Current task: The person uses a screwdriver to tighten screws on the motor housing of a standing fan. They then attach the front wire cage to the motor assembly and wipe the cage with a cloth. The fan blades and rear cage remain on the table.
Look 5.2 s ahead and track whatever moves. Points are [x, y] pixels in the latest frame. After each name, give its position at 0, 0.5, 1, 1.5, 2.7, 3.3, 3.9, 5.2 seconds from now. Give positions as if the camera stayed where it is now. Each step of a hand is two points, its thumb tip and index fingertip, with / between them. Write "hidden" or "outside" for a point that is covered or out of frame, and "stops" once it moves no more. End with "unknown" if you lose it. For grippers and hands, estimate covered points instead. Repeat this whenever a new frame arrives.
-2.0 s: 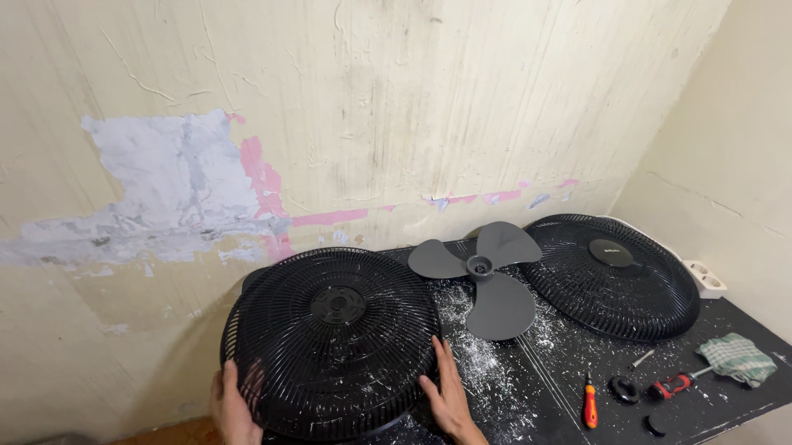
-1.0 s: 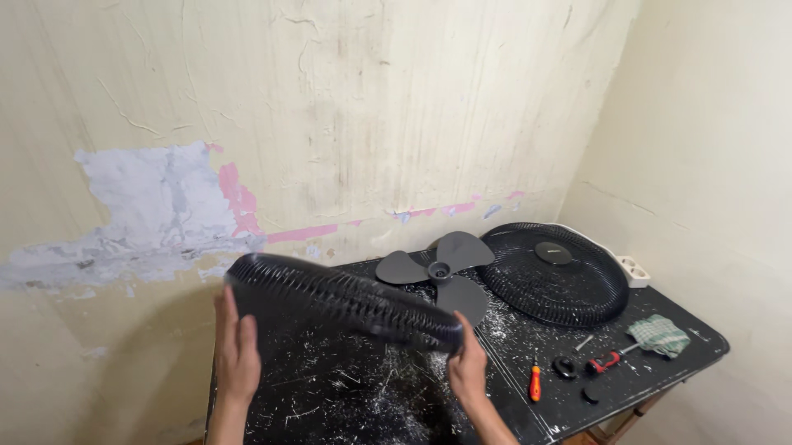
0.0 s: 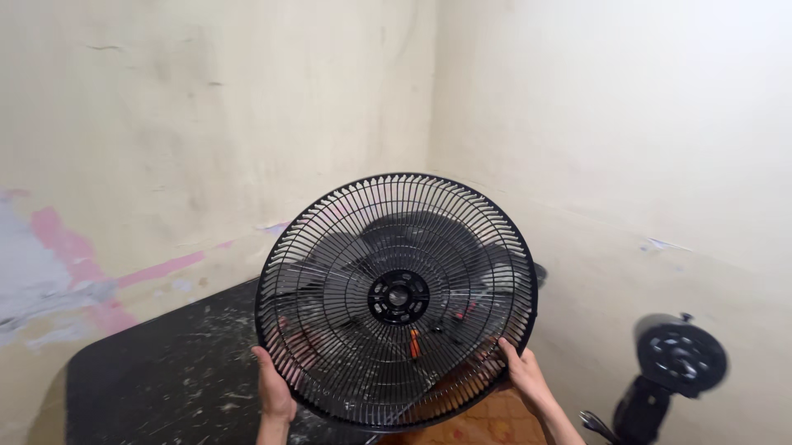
black wire fan cage with open hub: [397, 299] [456, 311] [531, 311] [581, 316] [653, 444] [656, 403] [658, 361] [495, 307]
left hand: [252, 347]/[283, 331] [315, 325]/[349, 322] [383, 312]/[413, 312] [428, 299]/[460, 301] [527, 360]/[533, 357] [504, 342]/[514, 340] [487, 329]/[512, 326] [376, 345]/[394, 328]
right hand: [503, 340]/[489, 346] [610, 331]/[575, 317] [733, 350]/[683, 323] outside/[766, 355] [764, 373]/[756, 355] outside outside [663, 381]/[622, 356]

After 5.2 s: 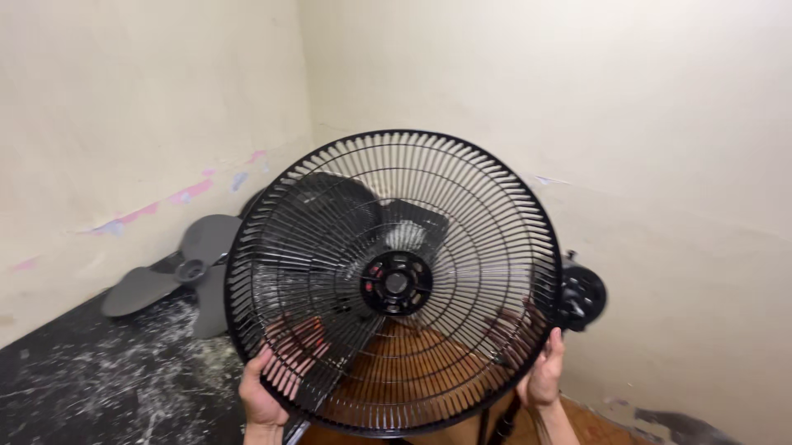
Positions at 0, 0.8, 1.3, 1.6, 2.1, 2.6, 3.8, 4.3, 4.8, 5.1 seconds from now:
black wire fan cage with open hub: [396, 283] [275, 270] [293, 270] [293, 266] [348, 285] [448, 326] [376, 294] [407, 322] [418, 307] [397, 282]
green and white checked cloth: [403, 236] [403, 236] [419, 223] [412, 220] [436, 246] [479, 284] [408, 379] [440, 245] [230, 261] [248, 413]
left hand: [266, 351]/[289, 324] [166, 350]/[192, 331] [161, 340]/[198, 325] [165, 334]/[206, 317] [210, 339]/[249, 324] [295, 350]/[340, 336] [216, 343]/[258, 308] [249, 356]/[285, 326] [250, 330]/[302, 324] [214, 318]/[279, 300]
right hand: [555, 328]/[520, 309] [449, 256]/[456, 258] [447, 248]/[467, 246] [449, 248]/[464, 246] [483, 299]/[495, 282] [485, 296]/[481, 261] [443, 379]/[417, 354] [475, 242]/[484, 221] [312, 275]/[289, 252] [322, 419]/[304, 409]

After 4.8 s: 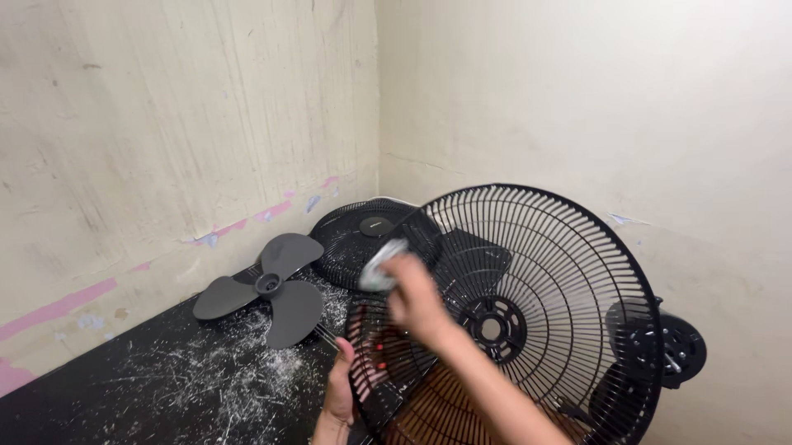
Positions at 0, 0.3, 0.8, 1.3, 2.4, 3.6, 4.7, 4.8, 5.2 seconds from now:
black wire fan cage with open hub: [494, 328] [476, 301] [460, 320] [454, 328] [482, 338] [348, 328] [377, 327] [399, 331] [496, 342]
green and white checked cloth: [382, 266] [373, 404] [516, 267] [544, 268] [449, 298] [514, 294] [407, 354] stops
left hand: [339, 337]/[381, 335] [313, 322]/[365, 310] [328, 321]/[360, 316] [327, 350]/[337, 318] [356, 344]/[385, 337] [198, 380]/[222, 349] [224, 376]/[255, 351] [249, 368]/[278, 345] [337, 335]/[375, 321]
right hand: [398, 289]/[382, 266] [400, 428]/[384, 416] [522, 296]/[492, 285] [562, 295]/[519, 272] [443, 321]/[423, 303] [521, 303]/[528, 289] [534, 343]/[504, 333] [563, 348]/[526, 336] [690, 409]/[636, 381]

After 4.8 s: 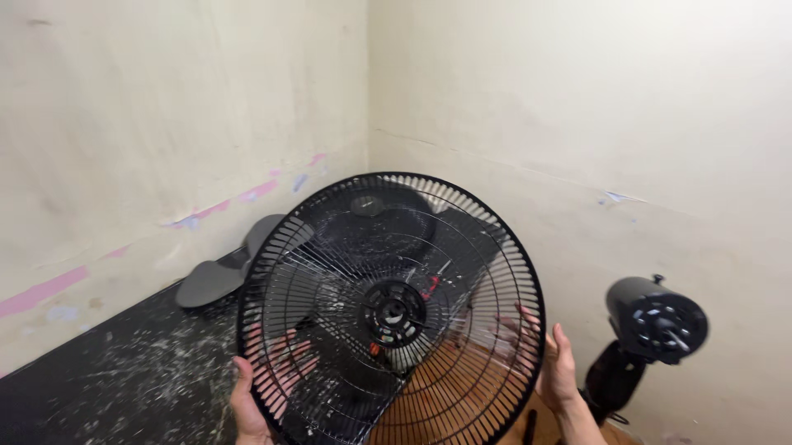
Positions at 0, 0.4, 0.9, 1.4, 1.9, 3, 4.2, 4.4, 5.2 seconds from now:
black wire fan cage with open hub: [392, 313] [492, 321] [598, 340] [633, 325] [624, 319] [607, 310] [618, 310] [609, 307] [623, 312]
left hand: [236, 356]/[266, 330] [328, 319]/[366, 303] [435, 309]/[475, 314] [477, 297]/[511, 301] [488, 290]/[502, 286] [630, 334]/[633, 310] [625, 320]/[626, 310] [619, 321]/[627, 312] [613, 330]/[615, 299]
right hand: [556, 326]/[519, 314] [679, 381]/[626, 355] outside/[769, 419] outside outside/[768, 384] [748, 365]/[748, 355] [605, 334]/[628, 283] [605, 335]/[621, 282] [622, 323]/[626, 304]

